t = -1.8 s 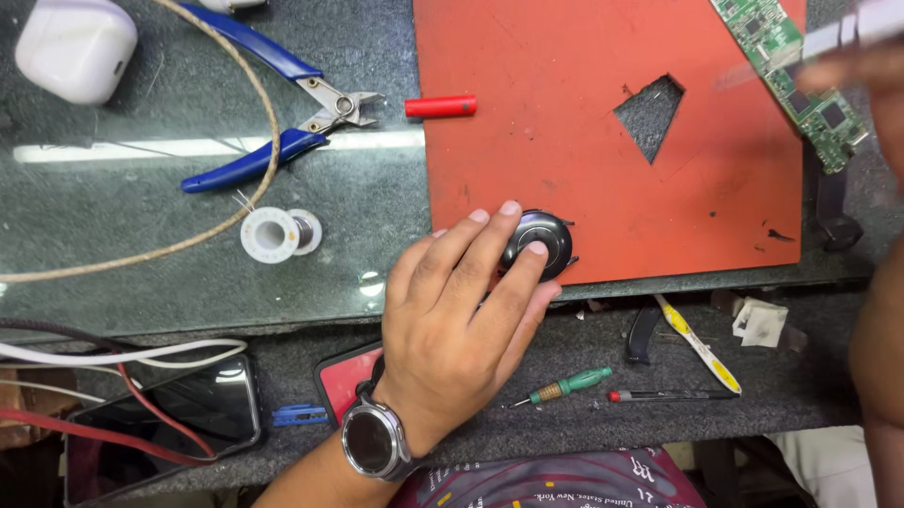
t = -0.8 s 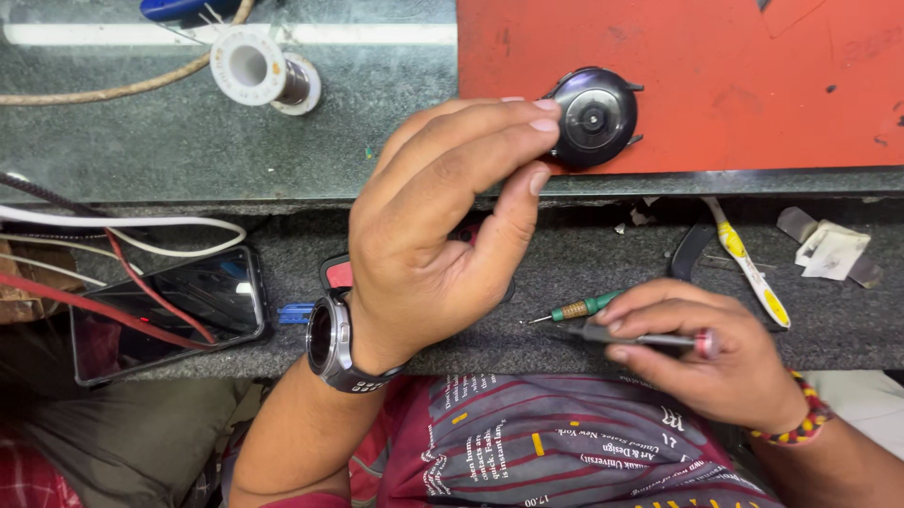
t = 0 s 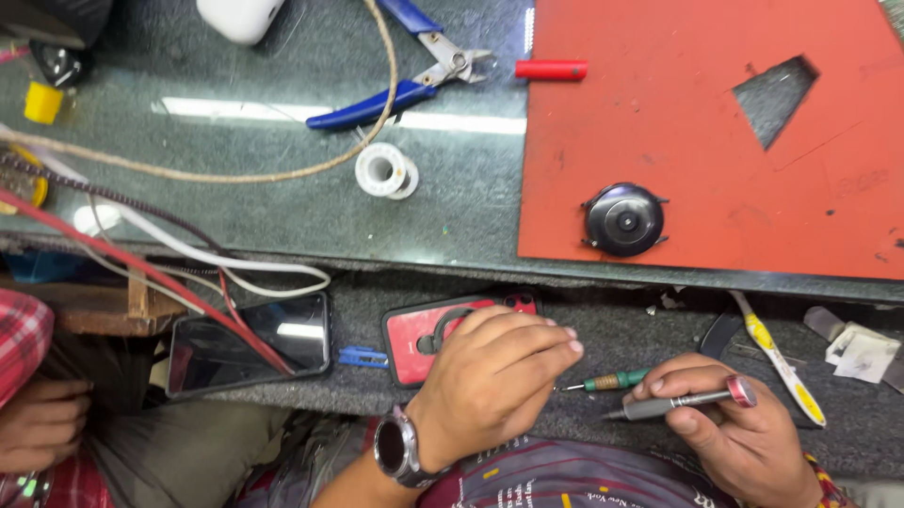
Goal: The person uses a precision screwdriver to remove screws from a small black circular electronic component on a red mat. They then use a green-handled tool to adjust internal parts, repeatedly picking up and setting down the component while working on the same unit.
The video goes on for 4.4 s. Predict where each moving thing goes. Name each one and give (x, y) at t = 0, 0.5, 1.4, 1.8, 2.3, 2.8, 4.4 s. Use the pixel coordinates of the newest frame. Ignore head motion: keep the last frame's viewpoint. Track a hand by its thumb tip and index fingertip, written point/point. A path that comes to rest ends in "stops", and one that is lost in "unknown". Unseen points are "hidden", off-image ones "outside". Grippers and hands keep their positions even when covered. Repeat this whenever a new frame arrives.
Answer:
round black smartwatch body: (624, 219) (624, 219) (624, 219) (624, 219) (623, 223) (684, 233) hidden
silver precision screwdriver with red cap: (678, 404) (692, 378) (657, 370) (621, 389) (635, 242) (803, 212) hidden
left hand: (558, 369)/(580, 347) (539, 353)/(557, 336) (551, 381)/(570, 364) (573, 386)/(565, 362) (571, 366)/(559, 352) (573, 368)/(560, 353) (505, 369)/(537, 279)
right hand: (676, 417)/(660, 395) (697, 386)/(661, 390) (630, 383)/(633, 371) (616, 400)/(611, 380) (627, 283)/(635, 213) (696, 271)/(685, 209) unknown

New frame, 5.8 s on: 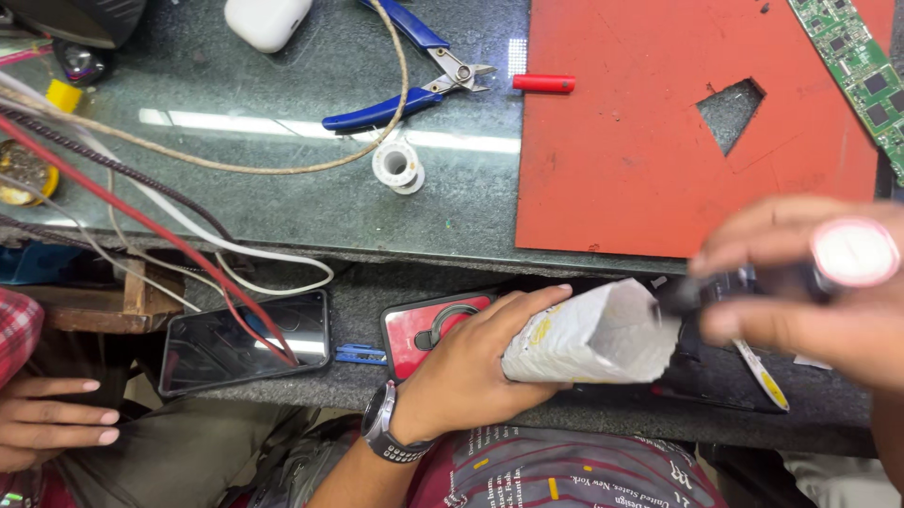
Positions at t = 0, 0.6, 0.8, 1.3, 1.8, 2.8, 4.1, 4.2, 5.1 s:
round black smartwatch body: (681, 296) (589, 375) (589, 358) hidden hidden hidden (674, 196) (674, 196) (628, 193)
silver precision screwdriver with red cap: (826, 268) (756, 411) (700, 377) (813, 387) (736, 414) (618, 431) hidden hidden hidden
white plastic mailer pouch with yellow print: (590, 339) (581, 377) (578, 367) (646, 346) (595, 401) (573, 412) (588, 350) stops
left hand: (561, 391)/(567, 290) (556, 407)/(572, 315) (558, 423)/(576, 320) (568, 417)/(567, 297) (563, 458)/(578, 384) (551, 451)/(561, 416) (608, 327)/(615, 286) (641, 280)/(653, 222) (624, 240)/(621, 189)
right hand: (691, 313)/(685, 256) (674, 428)/(658, 369) (660, 391)/(659, 362) (726, 386)/(739, 379) (697, 439)/(694, 428) (648, 441)/(628, 421) (808, 40)/(816, 15) (794, 36)/(799, 12) unknown

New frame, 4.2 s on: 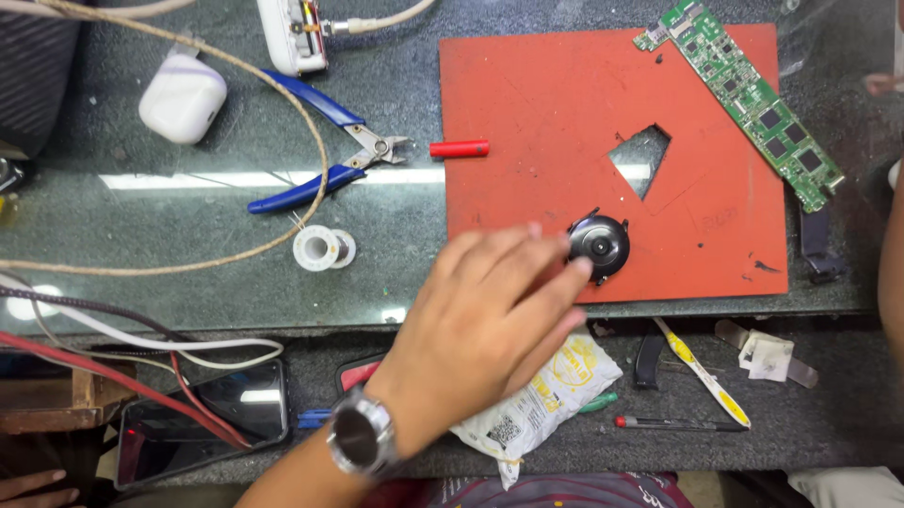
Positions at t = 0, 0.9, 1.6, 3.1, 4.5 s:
round black smartwatch body: (599, 246) (554, 246) (557, 241) (553, 247) (547, 237)
silver precision screwdriver with red cap: hidden hidden (614, 224) (659, 120) (655, 228)
left hand: (576, 332)/(578, 276) (557, 291)/(546, 245) (551, 289)/(551, 242) (560, 287)/(554, 241) (547, 279)/(542, 254)

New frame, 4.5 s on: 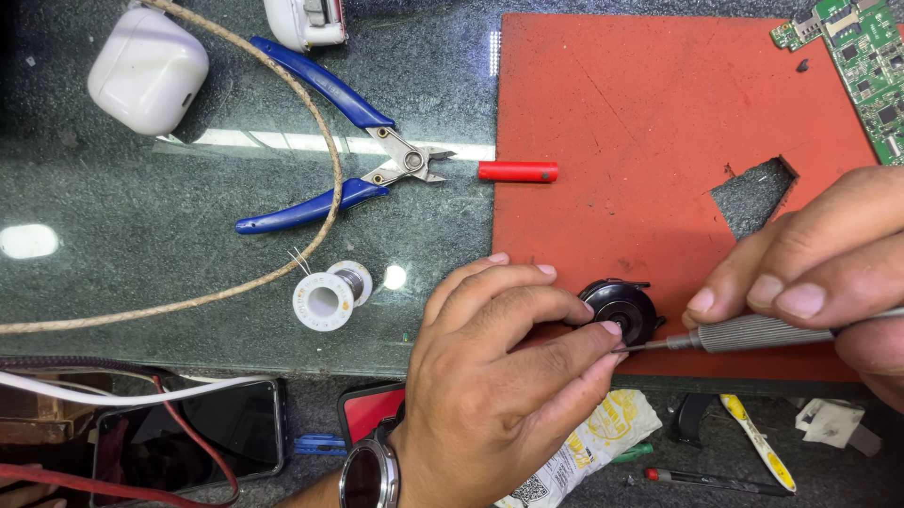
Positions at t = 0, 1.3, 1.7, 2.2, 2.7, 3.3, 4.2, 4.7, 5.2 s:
silver precision screwdriver with red cap: (770, 332) (755, 316) (754, 315) (753, 315) (754, 319) (734, 321) (740, 310) (733, 311) (812, 263)
left hand: (611, 369)/(611, 342) (638, 381)/(619, 318) stops
right hand: (840, 321)/(799, 309) (797, 321)/(770, 296) (788, 342)/(798, 331) (773, 340)/(788, 330) (775, 344)/(782, 332) (770, 348)/(747, 333) (709, 344)/(768, 331) (720, 341)/(789, 335) (749, 284)/(767, 240)

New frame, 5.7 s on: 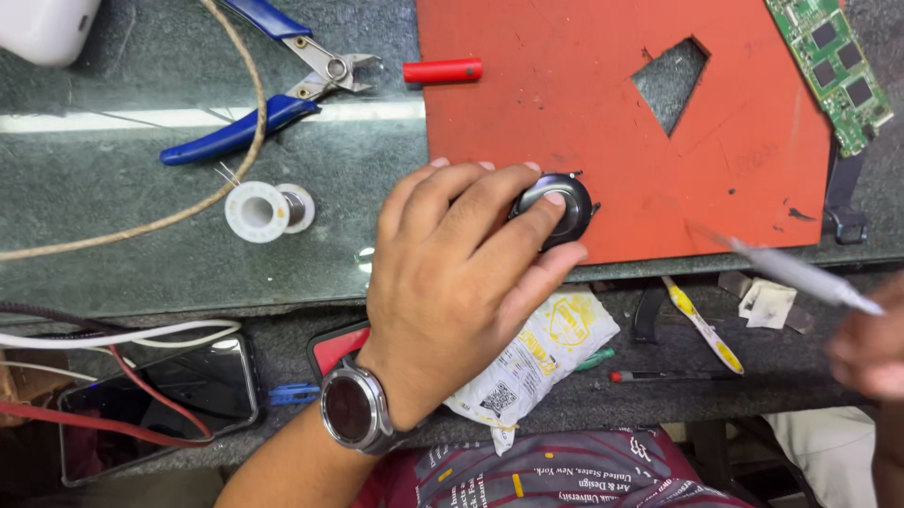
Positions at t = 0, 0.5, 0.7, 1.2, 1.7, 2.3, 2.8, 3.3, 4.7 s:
round black smartwatch body: (554, 210) (547, 204) (549, 205) (553, 208) (560, 214) (564, 219) (564, 213) (576, 200) (586, 185)
silver precision screwdriver with red cap: (798, 275) (741, 304) (710, 320) stops
green-handled screwdriver: (593, 360) (593, 360) (593, 360) (614, 383) (728, 109) (694, 144) (690, 144) (696, 132) (638, 132)
left hand: (571, 259)/(551, 200) (571, 260)/(551, 205) (572, 261)/(552, 202) (572, 260)/(552, 201) (573, 259)/(550, 199) (574, 259)/(552, 202) (570, 257)/(550, 201) (568, 254)/(548, 199) (580, 239)/(558, 190)
right hand: (793, 356)/(811, 342) (673, 378)/(679, 346) (601, 385)/(601, 356) (646, 406)/(616, 371) (789, 118)/(757, 81) (729, 152)/(722, 105) (690, 153)/(692, 112) (681, 167)/(659, 148) (617, 150)/(612, 126)

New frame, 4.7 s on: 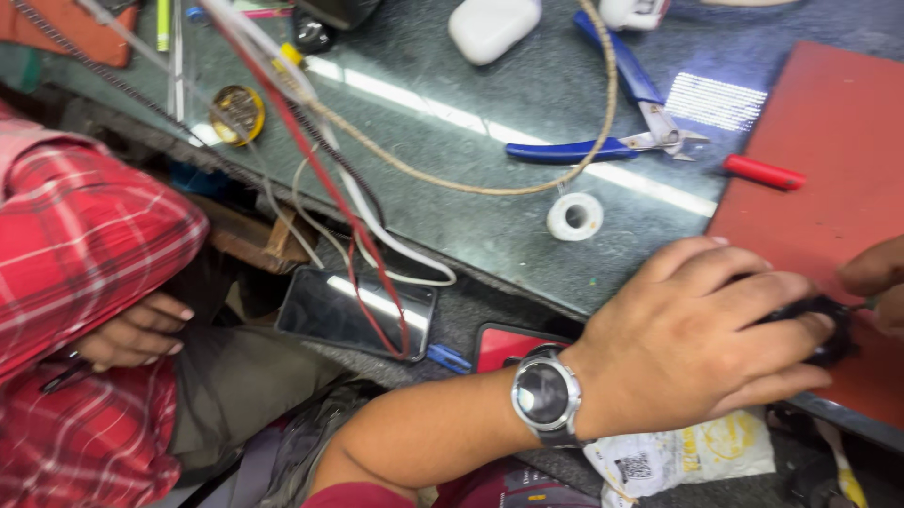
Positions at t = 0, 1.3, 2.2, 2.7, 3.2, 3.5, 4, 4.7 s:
round black smartwatch body: (812, 330) (803, 330) (792, 332) (782, 338) (776, 341) (776, 340) (779, 340) (759, 329)
green-handled screwdriver: (872, 303) (878, 306) outside outside outside outside outside outside
left hand: (818, 381)/(816, 325) (817, 385)/(818, 325) (656, 224)/(607, 127) (809, 391)/(814, 340) (807, 395)/(811, 340) (806, 397)/(808, 342) (809, 394)/(810, 342) (797, 364)/(793, 288)
right hand: (833, 309)/(843, 284) (883, 307)/(869, 268) (902, 334)/(880, 310) (880, 351)/outside outside/(899, 325) (885, 363)/(854, 324) (868, 370)/(844, 325) (901, 352)/outside

